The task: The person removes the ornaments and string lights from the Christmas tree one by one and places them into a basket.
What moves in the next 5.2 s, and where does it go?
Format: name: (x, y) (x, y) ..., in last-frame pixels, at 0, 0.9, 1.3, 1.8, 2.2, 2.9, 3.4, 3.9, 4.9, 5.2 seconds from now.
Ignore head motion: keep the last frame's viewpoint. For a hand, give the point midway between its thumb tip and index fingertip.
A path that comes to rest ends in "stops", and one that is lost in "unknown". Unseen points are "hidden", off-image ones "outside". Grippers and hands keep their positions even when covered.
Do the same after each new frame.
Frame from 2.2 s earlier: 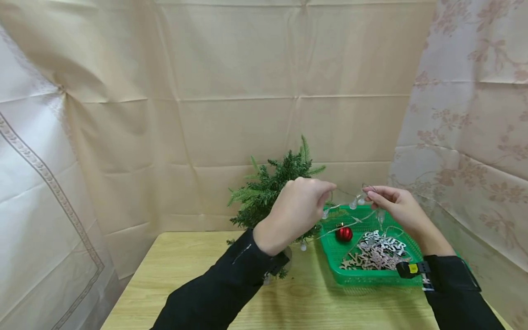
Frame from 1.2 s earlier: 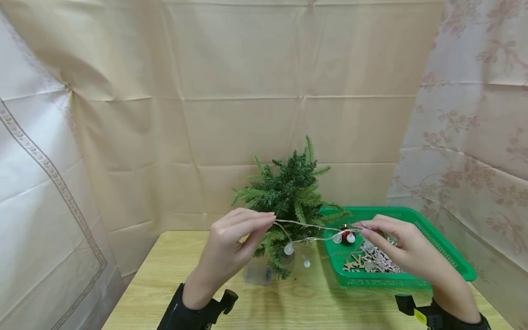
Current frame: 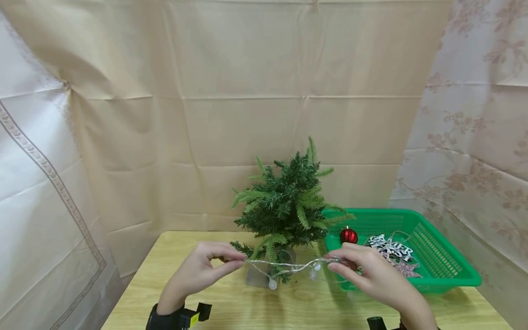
string lights with clear battery box: (290, 270) (295, 285) (298, 281) (297, 282) (292, 276) (296, 279) (301, 283) (302, 285) (293, 282) (292, 281)
left hand: (243, 261) (265, 293) (274, 280) (265, 286) (254, 278) (266, 280) (276, 274) (278, 279) (257, 277) (255, 275)
right hand: (329, 264) (321, 284) (323, 286) (324, 281) (325, 266) (328, 269) (324, 283) (322, 286) (330, 279) (333, 275)

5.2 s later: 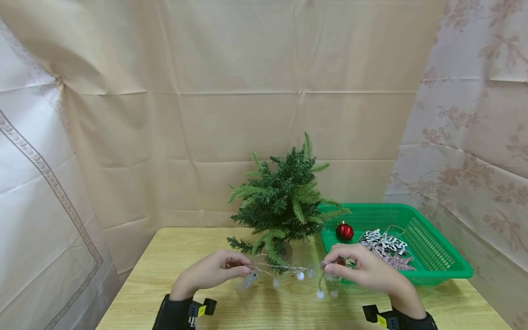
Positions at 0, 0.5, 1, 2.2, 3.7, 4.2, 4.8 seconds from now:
string lights with clear battery box: (289, 276) (287, 278) (286, 278) (282, 297) (290, 293) (306, 289) (335, 272)
left hand: (252, 270) (252, 267) (265, 264) (283, 270) (265, 270) (270, 277) (292, 283)
right hand: (329, 269) (325, 268) (311, 268) (272, 307) (289, 292) (309, 281) (340, 252)

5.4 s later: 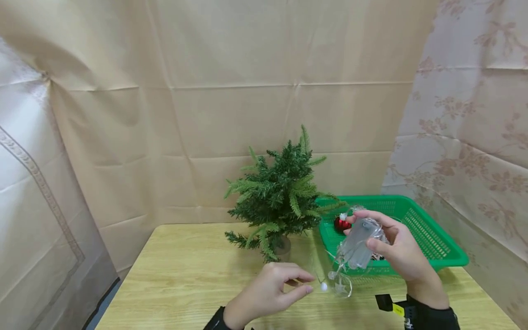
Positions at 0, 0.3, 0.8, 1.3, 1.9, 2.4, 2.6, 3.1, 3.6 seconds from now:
string lights with clear battery box: (353, 252) (367, 236) (385, 217) (389, 204) (385, 203) (380, 212) (380, 220) (380, 230) (378, 236)
left hand: (315, 285) (327, 284) (342, 278) (350, 268) stops
right hand: (361, 225) (376, 211) (401, 191) (408, 180) (400, 178) (385, 192) (383, 201) (378, 216) (377, 224)

